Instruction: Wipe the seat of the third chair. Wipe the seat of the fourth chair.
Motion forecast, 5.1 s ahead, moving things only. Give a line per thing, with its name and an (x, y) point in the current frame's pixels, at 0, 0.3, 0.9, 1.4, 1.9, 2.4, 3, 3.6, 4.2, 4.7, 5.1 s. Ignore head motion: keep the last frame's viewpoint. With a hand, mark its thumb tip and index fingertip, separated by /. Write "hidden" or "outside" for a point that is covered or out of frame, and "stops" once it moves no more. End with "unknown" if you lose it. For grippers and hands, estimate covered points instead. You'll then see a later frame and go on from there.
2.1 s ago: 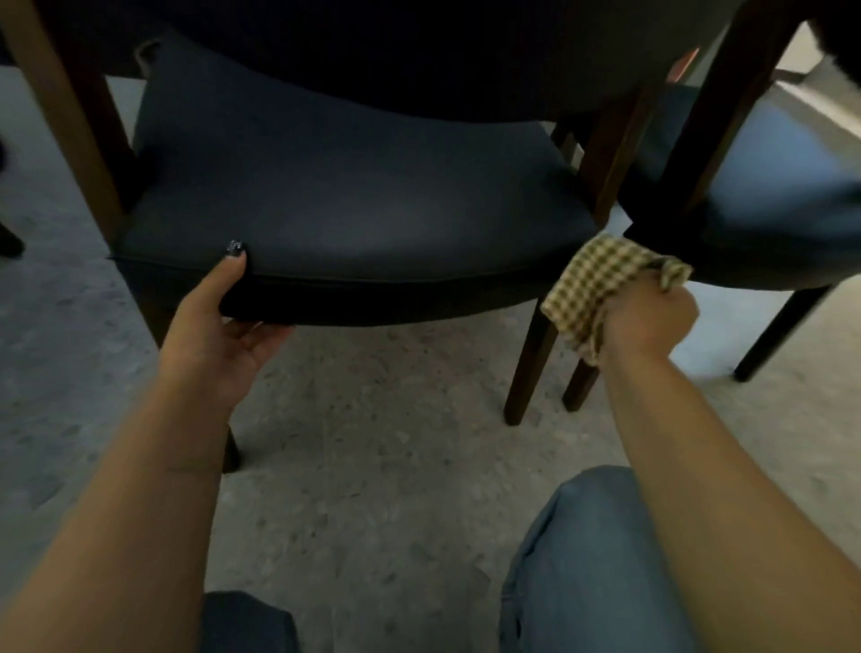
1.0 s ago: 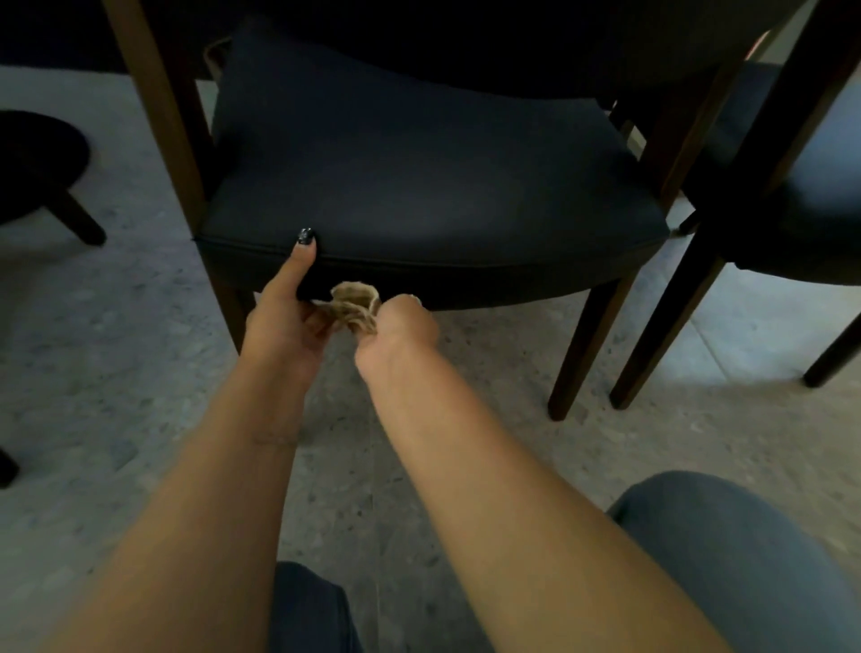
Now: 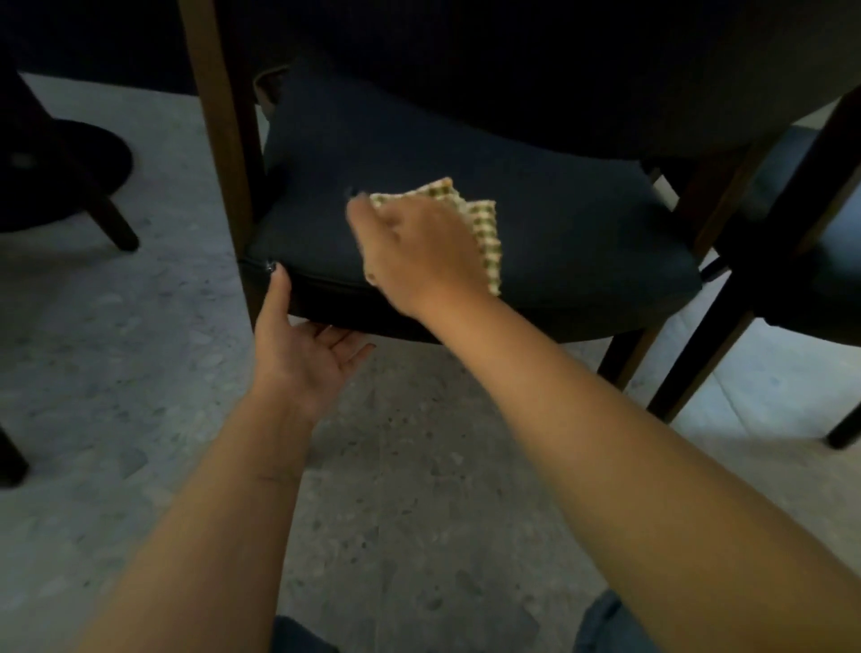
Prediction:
checkered cleaning cloth: (455, 229) (416, 231) (381, 232) (433, 227) (466, 221) (648, 236) (481, 155) outside outside outside outside
left hand: (296, 265)/(351, 289) (296, 264)/(347, 298) (291, 265)/(348, 301) (289, 266)/(333, 295) (361, 271)/(357, 286) (361, 277)/(357, 294) (345, 163)/(273, 120) unknown
right hand: (354, 192)/(370, 257) (410, 221)/(420, 197) (373, 251)/(365, 210) (437, 240)/(415, 200) (458, 225)/(434, 202) (651, 240)/(653, 219) (523, 181)/(471, 84) outside outside outside outside

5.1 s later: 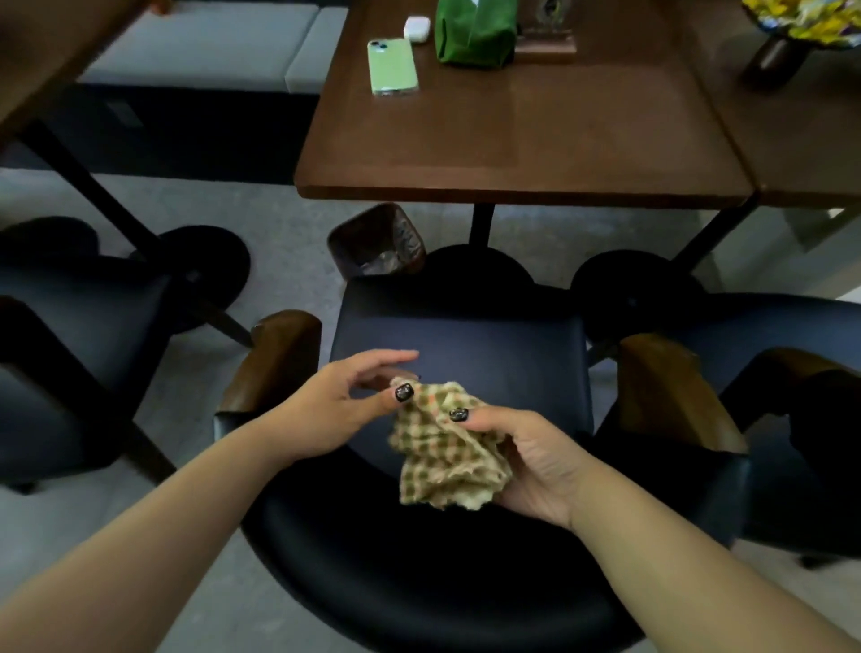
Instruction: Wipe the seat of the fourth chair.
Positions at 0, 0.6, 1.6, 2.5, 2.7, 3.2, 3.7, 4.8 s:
checkered cleaning cloth: (444, 447) (433, 406) (386, 281) (372, 382) (408, 282) (380, 413) (381, 320) (476, 334)
left hand: (408, 397)/(420, 363) (416, 337)/(388, 374) (343, 314)/(336, 304) (346, 315)/(338, 317) (347, 325)/(339, 329) (352, 332)/(343, 331) (361, 331)/(358, 316) (398, 383)/(388, 307)
right hand: (454, 424)/(421, 411) (464, 391)/(449, 390) (373, 290)/(365, 274) (381, 417)/(362, 404) (400, 298)/(390, 283) (384, 437)/(376, 442) (363, 340)/(352, 326) (476, 349)/(459, 346)

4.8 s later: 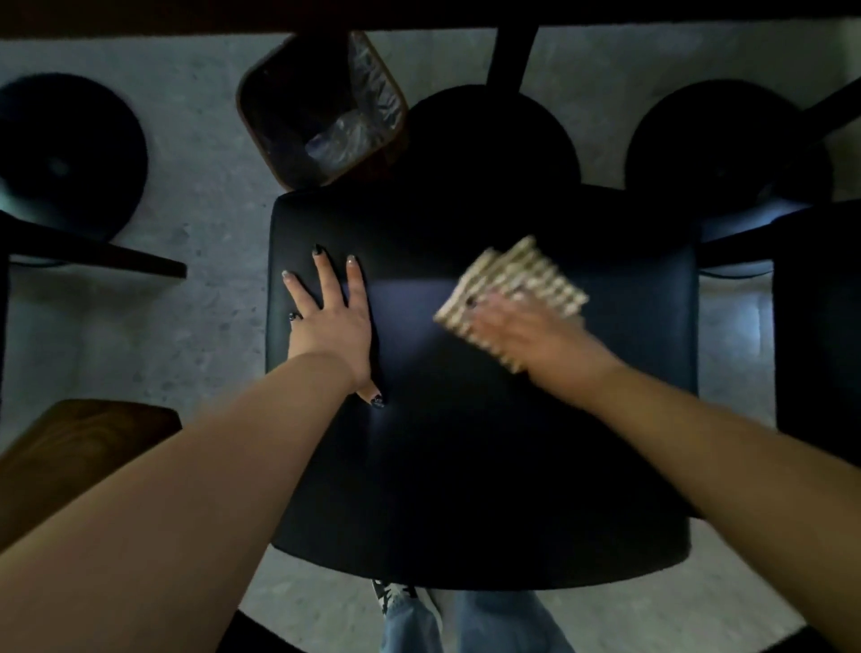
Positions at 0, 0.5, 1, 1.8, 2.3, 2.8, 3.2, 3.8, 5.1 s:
checkered cleaning cloth: (511, 299) (474, 220) (572, 260) (608, 290) (558, 316) (624, 280) (613, 284) (526, 296) (548, 252)
left hand: (384, 399)/(351, 257) (389, 396)/(347, 259) (422, 389)/(390, 250) (418, 390)/(386, 258) (418, 386)/(383, 258) (419, 384)/(382, 258) (419, 385)/(385, 259) (417, 388)/(385, 259) (357, 411)/(344, 279)
right hand: (513, 329)/(482, 318) (456, 243)/(443, 201) (557, 305)/(544, 259) (588, 340)/(593, 283) (558, 303)/(580, 291) (632, 261)/(657, 246) (586, 269)/(604, 267) (500, 288)/(524, 275) (566, 239)/(579, 229)

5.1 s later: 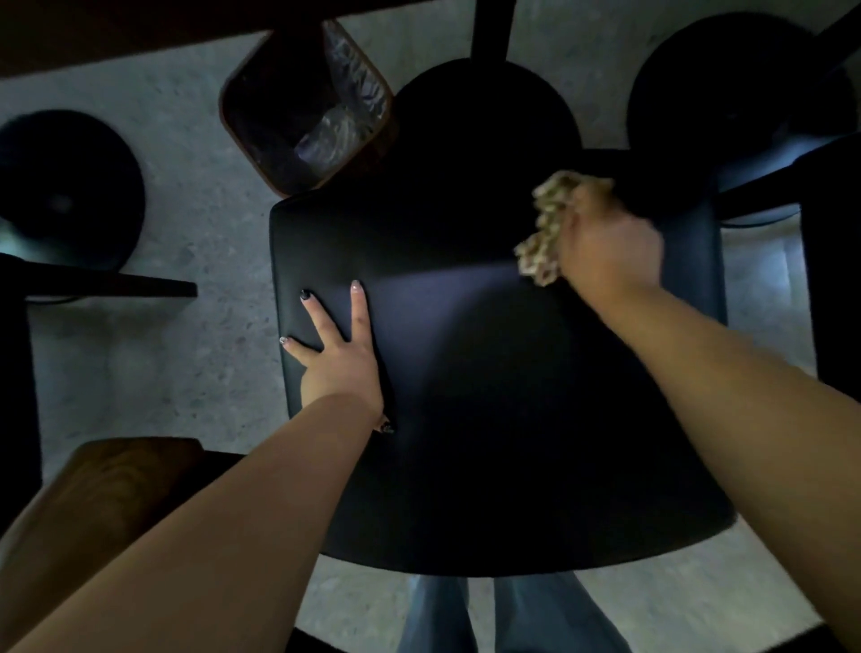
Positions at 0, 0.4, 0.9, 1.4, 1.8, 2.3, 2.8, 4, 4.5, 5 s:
checkered cleaning cloth: (556, 226) (417, 424) (488, 332) (557, 379) (573, 367) (574, 399) (677, 280) (412, 403) (411, 459) (468, 277)
left hand: (379, 412)/(349, 281) (337, 379)/(351, 274) (404, 384)/(364, 300) (609, 324)/(544, 289) (549, 335)/(549, 299) (591, 415)/(567, 364) (640, 343)/(700, 263) (386, 448)/(428, 406) (481, 476)/(423, 435) (477, 343)/(485, 267)
right hand: (573, 210)/(586, 197) (440, 424)/(426, 402) (515, 307)/(520, 306) (586, 352)/(622, 256) (593, 342)/(593, 251) (610, 353)/(601, 351) outside (729, 497)/(694, 462) (667, 454)/(635, 428) (787, 290)/(738, 267)

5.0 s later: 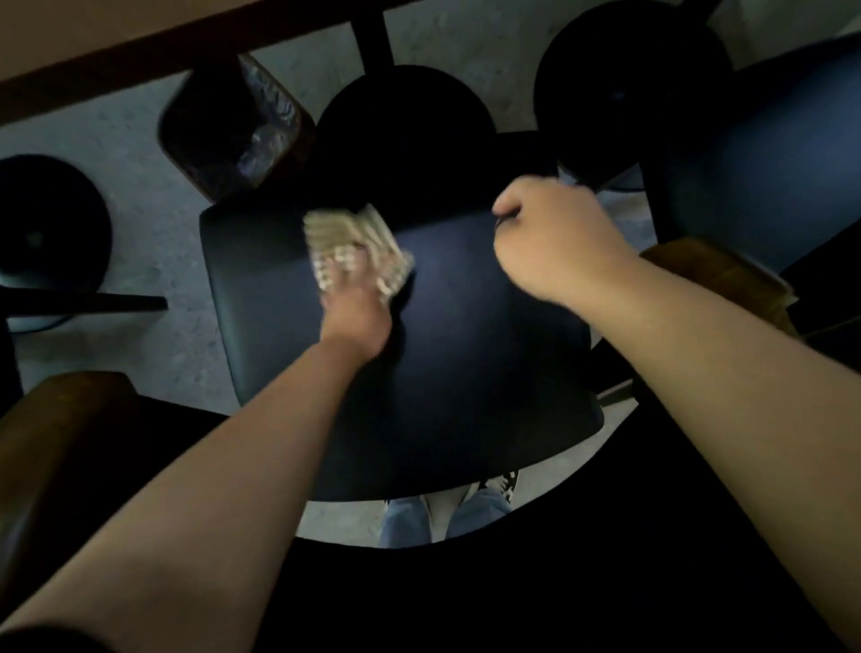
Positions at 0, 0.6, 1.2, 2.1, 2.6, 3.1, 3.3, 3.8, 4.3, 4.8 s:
checkered cleaning cloth: (354, 252) (462, 340) (526, 368) (435, 264) (425, 267) (425, 230) (420, 233) (403, 249) (438, 268) (453, 241)
left hand: (369, 304)/(368, 242) (416, 364)/(472, 346) (515, 413)/(548, 379) (429, 240)/(438, 221) (399, 287)/(399, 256) (431, 290)/(423, 256) (401, 280)/(411, 242) (324, 211)/(388, 211) (400, 281)/(390, 248) (326, 378)/(322, 267)
right hand: (511, 223)/(497, 213) (494, 199)/(500, 235) (509, 213)/(521, 231) (437, 281)/(457, 207) (419, 191)/(422, 212) (461, 156)/(452, 158) (473, 161)/(457, 155) (446, 241)/(457, 240) (445, 259)/(448, 248) (440, 289)/(435, 241)

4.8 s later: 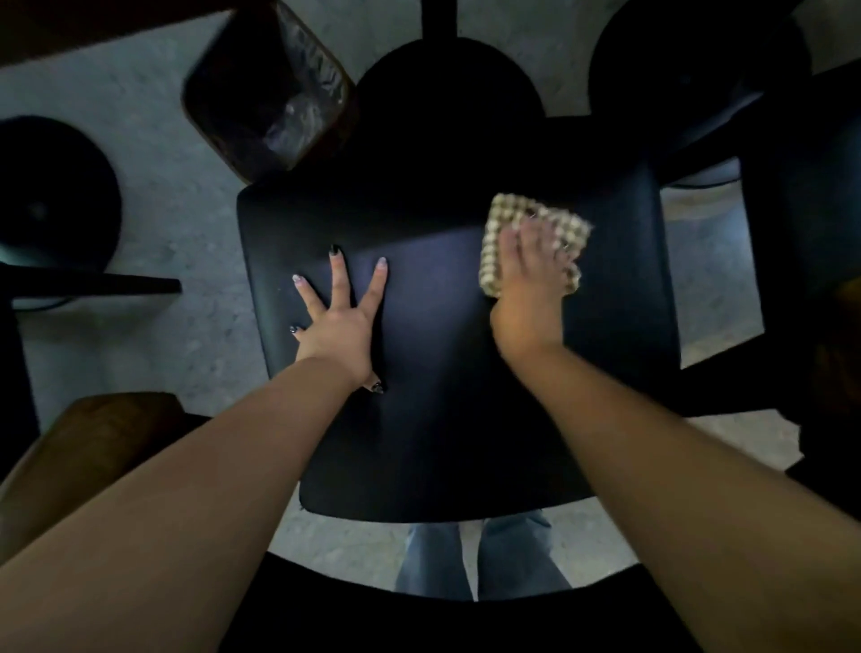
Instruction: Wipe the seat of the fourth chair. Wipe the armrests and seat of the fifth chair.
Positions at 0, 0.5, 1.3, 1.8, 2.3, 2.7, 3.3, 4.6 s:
checkered cleaning cloth: (533, 240) (603, 139) (467, 482) hidden hidden hidden hidden hidden
left hand: (378, 390)/(379, 262) (381, 386)/(378, 262) (370, 388)/(365, 324) unknown
right hand: (515, 294)/(509, 238) (589, 191)/(588, 117) (474, 477)/(447, 484) unknown

